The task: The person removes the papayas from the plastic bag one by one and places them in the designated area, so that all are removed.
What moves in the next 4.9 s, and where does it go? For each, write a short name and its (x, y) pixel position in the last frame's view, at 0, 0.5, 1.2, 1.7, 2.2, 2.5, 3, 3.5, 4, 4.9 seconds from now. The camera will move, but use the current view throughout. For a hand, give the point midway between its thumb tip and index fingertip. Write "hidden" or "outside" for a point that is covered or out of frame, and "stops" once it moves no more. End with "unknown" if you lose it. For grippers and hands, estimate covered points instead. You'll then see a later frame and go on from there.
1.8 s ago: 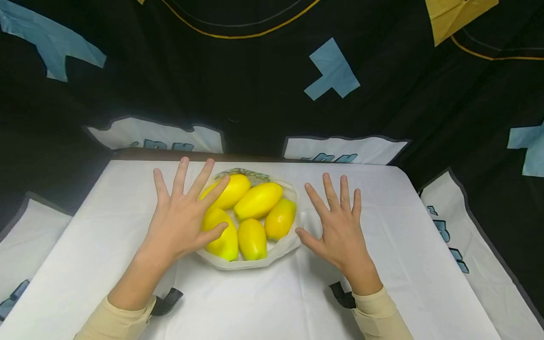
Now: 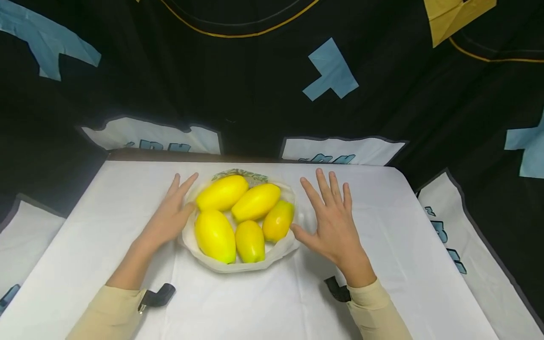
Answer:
small yellow papaya: (278, 220) (278, 220) (276, 220) (275, 221) (278, 218) (287, 207) (309, 197) (322, 198) (325, 203) (321, 201)
right hand: (291, 203) (281, 200) (266, 214) (265, 217) (270, 214) (280, 205) (301, 195) (314, 196) (317, 201) (315, 183)

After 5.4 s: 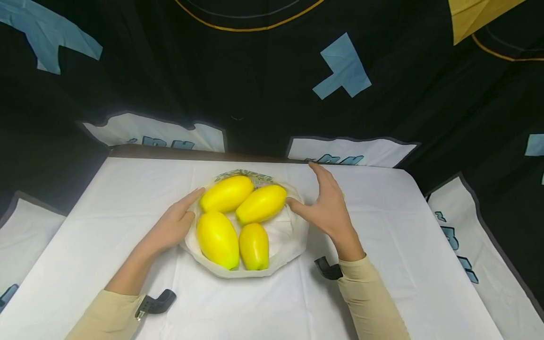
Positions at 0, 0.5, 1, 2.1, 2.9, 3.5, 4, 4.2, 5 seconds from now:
long yellow papaya: (262, 204) (262, 204) (259, 204) (261, 205) (266, 200) (282, 193) (302, 191) (313, 189) (346, 194)
right hand: (293, 180) (267, 187) (256, 197) (253, 204) (259, 200) (278, 194) (296, 191) (306, 191) (338, 195)

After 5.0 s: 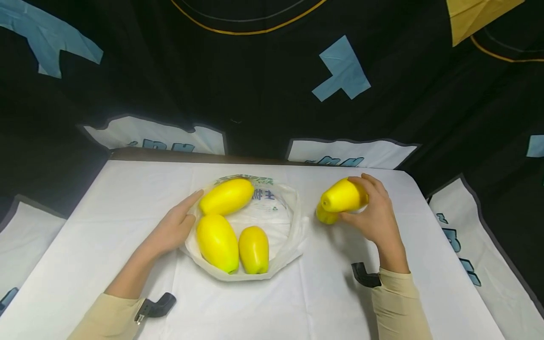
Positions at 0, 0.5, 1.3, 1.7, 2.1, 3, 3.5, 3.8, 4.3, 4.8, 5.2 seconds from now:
long yellow papaya: (345, 195) (354, 203) (355, 218) stops
right hand: (338, 197) (347, 204) (350, 219) (350, 221) (349, 213) (328, 201) (310, 204) (298, 207) (280, 213) (258, 224) (245, 238)

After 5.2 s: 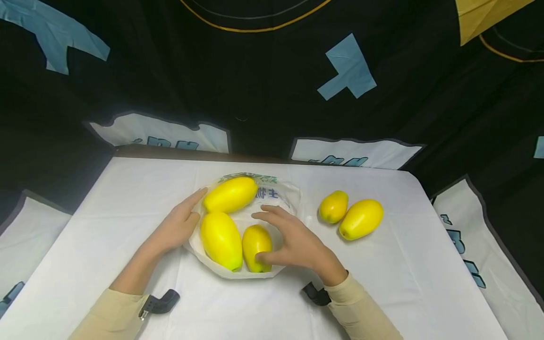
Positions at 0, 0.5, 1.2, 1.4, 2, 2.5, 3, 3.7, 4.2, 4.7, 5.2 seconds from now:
short plump yellow papaya: (258, 248) (257, 248) (258, 243) (262, 240) (280, 225) (306, 215) (330, 210) (366, 210) (387, 216) (398, 222) (397, 232)
right hand: (249, 236) (241, 247) (245, 248) (248, 244) (266, 230) (289, 218) (314, 212) (350, 210) (371, 215) (381, 219) (383, 228)

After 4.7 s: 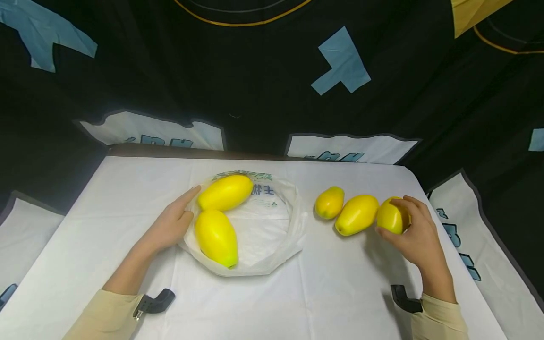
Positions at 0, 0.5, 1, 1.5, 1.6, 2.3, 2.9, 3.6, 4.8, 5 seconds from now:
short plump yellow papaya: (393, 218) (393, 228) (387, 231) stops
right hand: (376, 215) (378, 223) (373, 228) (371, 227) (372, 224) (349, 208) (310, 207) (274, 206) (223, 219) (220, 221)

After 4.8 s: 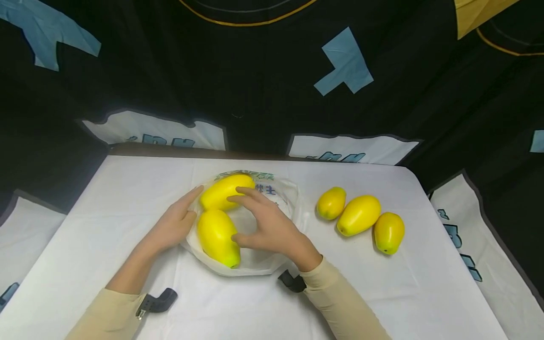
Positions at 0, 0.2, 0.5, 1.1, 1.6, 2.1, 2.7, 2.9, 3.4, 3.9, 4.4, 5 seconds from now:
large green-tipped yellow papaya: (218, 238) (218, 238) (218, 238) (218, 238) (217, 238) (220, 236) (235, 234) (240, 232) (255, 225) (269, 220) (281, 218) (300, 217)
right hand: (226, 218) (222, 221) (219, 224) (211, 232) (206, 236) (210, 236) (224, 230) (229, 228) (244, 221) (259, 215) (272, 213) (292, 212)

